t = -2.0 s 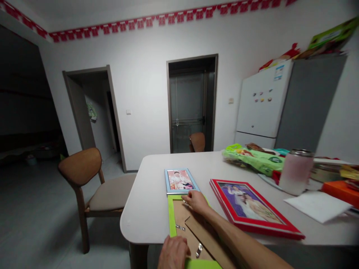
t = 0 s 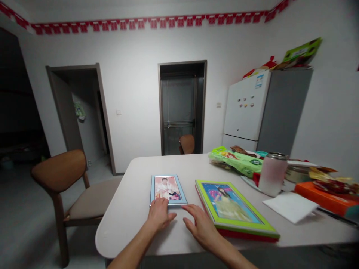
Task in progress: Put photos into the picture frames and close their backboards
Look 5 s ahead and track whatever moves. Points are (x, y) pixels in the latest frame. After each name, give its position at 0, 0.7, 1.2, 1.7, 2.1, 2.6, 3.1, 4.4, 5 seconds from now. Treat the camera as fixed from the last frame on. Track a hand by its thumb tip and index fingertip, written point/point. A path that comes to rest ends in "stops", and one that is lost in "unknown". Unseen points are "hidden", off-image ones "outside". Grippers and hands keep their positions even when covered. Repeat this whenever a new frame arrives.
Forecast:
light blue picture frame: (167, 190) (167, 202) (166, 230) (165, 233) (167, 232) (168, 236) (170, 234) (180, 257) (174, 227)
brown backboard with stand: hidden hidden (158, 237) (154, 240) (157, 237) (155, 241) (160, 239) (143, 230) (119, 234)
pink portrait photo with cream back: (167, 188) (165, 198) hidden hidden hidden hidden hidden hidden (172, 225)
left hand: (174, 217)/(170, 204) (170, 231)/(169, 209) (146, 259)/(140, 239) outside/(159, 262) outside/(159, 265) outside/(160, 262) outside/(163, 252) (149, 230)/(149, 217) (114, 235)/(114, 222)
right hand: (187, 219)/(182, 208) (187, 221)/(184, 208) (174, 245)/(170, 235) (166, 258)/(161, 252) (154, 233)/(152, 232) (176, 226)/(172, 221) (173, 215)/(169, 216) (163, 225)/(161, 215) (190, 222)/(190, 208)

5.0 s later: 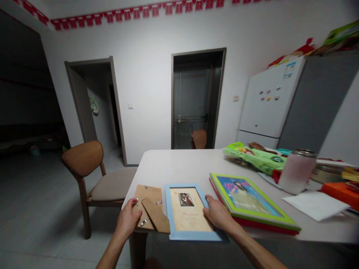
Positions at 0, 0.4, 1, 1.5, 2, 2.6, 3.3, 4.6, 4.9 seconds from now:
brown backboard with stand: (149, 208) (141, 210) (141, 210) (141, 210) (141, 210) (141, 210) (141, 210) (181, 211) (190, 213)
pink portrait photo with cream back: (189, 209) (189, 205) (167, 200) (166, 210) (165, 208) (190, 204) (189, 212) hidden hidden
left hand: (139, 211)/(138, 201) (195, 228)/(190, 206) (163, 206)/(161, 190) (153, 224)/(151, 214) (163, 237)/(167, 212) (172, 210)/(168, 200) (181, 239)/(180, 216) (182, 239)/(178, 214) (187, 238)/(185, 222)
right hand: (207, 208)/(206, 196) (204, 202)/(204, 186) (206, 206)/(205, 192) (206, 210)/(203, 200) (174, 209)/(168, 203) (198, 196)/(194, 187) (198, 203)/(198, 200) (202, 227)/(190, 207) (206, 227)/(194, 211)

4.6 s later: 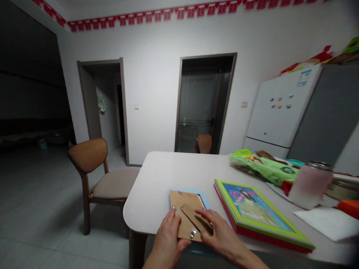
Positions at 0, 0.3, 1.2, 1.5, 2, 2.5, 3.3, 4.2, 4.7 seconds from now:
light blue picture frame: (192, 215) (193, 218) (192, 216) (193, 221) (192, 223) (192, 223) (191, 221) (198, 200) (248, 182)
brown backboard with stand: (189, 214) (195, 217) (194, 215) (194, 219) (190, 220) (191, 220) (190, 219) (218, 198) hidden
left hand: (184, 243)/(181, 218) (190, 243)/(188, 226) (191, 253)/(187, 227) (192, 264)/(187, 230) (194, 268)/(188, 231) (192, 267)/(188, 234) (187, 263)/(186, 233) (199, 229)/(197, 222) (258, 198)/(238, 181)
right hand: (207, 234)/(194, 212) (209, 234)/(198, 216) (208, 213)/(203, 215) (192, 204)/(188, 202) (184, 196)/(186, 199) (181, 214)/(179, 218) (190, 221)/(185, 224) (224, 219)/(215, 215) (268, 198)/(257, 192)

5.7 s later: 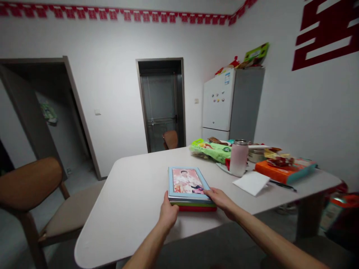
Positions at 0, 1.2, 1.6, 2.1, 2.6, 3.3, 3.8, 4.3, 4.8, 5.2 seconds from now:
green picture frame: (191, 203) (141, 184) stops
light blue picture frame: (188, 184) (137, 181) (137, 181) (147, 177) (159, 203) (162, 234) (160, 238) (158, 236) (157, 236) (155, 237)
red picture frame: (194, 208) (138, 205) stops
brown backboard with stand: hidden hidden hidden hidden hidden (156, 238) (154, 240) (152, 240) (150, 239) (146, 241)
pink portrait photo with cream back: (187, 182) (140, 177) (140, 177) (147, 176) (159, 202) hidden hidden hidden hidden hidden
right hand: (203, 190)/(200, 194) (153, 177)/(155, 153) (156, 160)/(157, 181) (152, 190)/(151, 183) (160, 192)/(162, 181) (179, 222)/(172, 212) (176, 223)/(169, 214) (168, 216)/(164, 213) (153, 208)/(151, 206) (145, 230)/(145, 225)

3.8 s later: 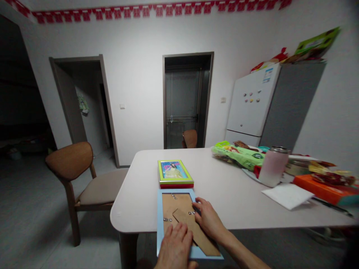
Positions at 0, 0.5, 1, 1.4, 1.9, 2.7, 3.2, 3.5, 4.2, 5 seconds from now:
light blue picture frame: (183, 220) (183, 219) (181, 219) (181, 219) (182, 217) (182, 217) (190, 197) (186, 217) (188, 218) (191, 216)
brown backboard with stand: (183, 219) (181, 217) (178, 217) (177, 217) (180, 215) (180, 215) (166, 210) (144, 211) (133, 214) (133, 214)
pink portrait photo with cream back: hidden hidden hidden hidden hidden hidden hidden (183, 215) (186, 216) (159, 210)
left hand: (197, 268)/(194, 231) (188, 267)/(183, 232) (186, 266)/(183, 235) (189, 268)/(181, 244) (184, 260)/(181, 245) (184, 259)/(181, 244) (161, 212)/(158, 202) (136, 214)/(134, 204) (167, 237)/(166, 217) (152, 215)/(149, 207)
right hand: (198, 212)/(191, 204) (190, 205)/(186, 202) (176, 196)/(173, 194) (169, 211)/(169, 208) (169, 210)/(169, 210) (188, 229)/(183, 214) (179, 217)/(173, 205) (196, 211)/(194, 203) (204, 208)/(202, 196) (208, 206)/(206, 197)

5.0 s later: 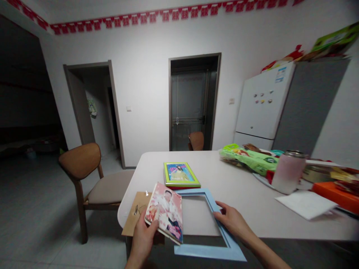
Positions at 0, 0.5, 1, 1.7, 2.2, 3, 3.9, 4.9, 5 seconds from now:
brown backboard with stand: (140, 214) (140, 214) (140, 214) (140, 214) (140, 214) (140, 214) (144, 209) (193, 218) (194, 218)
pink portrait photo with cream back: (166, 212) (168, 217) (169, 217) (198, 214) (198, 217) (193, 217) (196, 218) hidden hidden
left hand: (159, 217)/(156, 209) (154, 231)/(150, 215) (167, 247)/(173, 222) (177, 217)/(172, 206) (192, 264)/(189, 231) outside/(187, 235) (137, 233)/(139, 215) (196, 249)/(193, 229) (200, 259)/(193, 231)
right hand: (216, 210)/(213, 201) (213, 212)/(211, 204) (190, 217)/(184, 211) (207, 202)/(203, 193) (206, 205)/(200, 201) (201, 215)/(200, 207) (145, 236)/(148, 220) (212, 237)/(203, 225) (212, 239)/(203, 226)

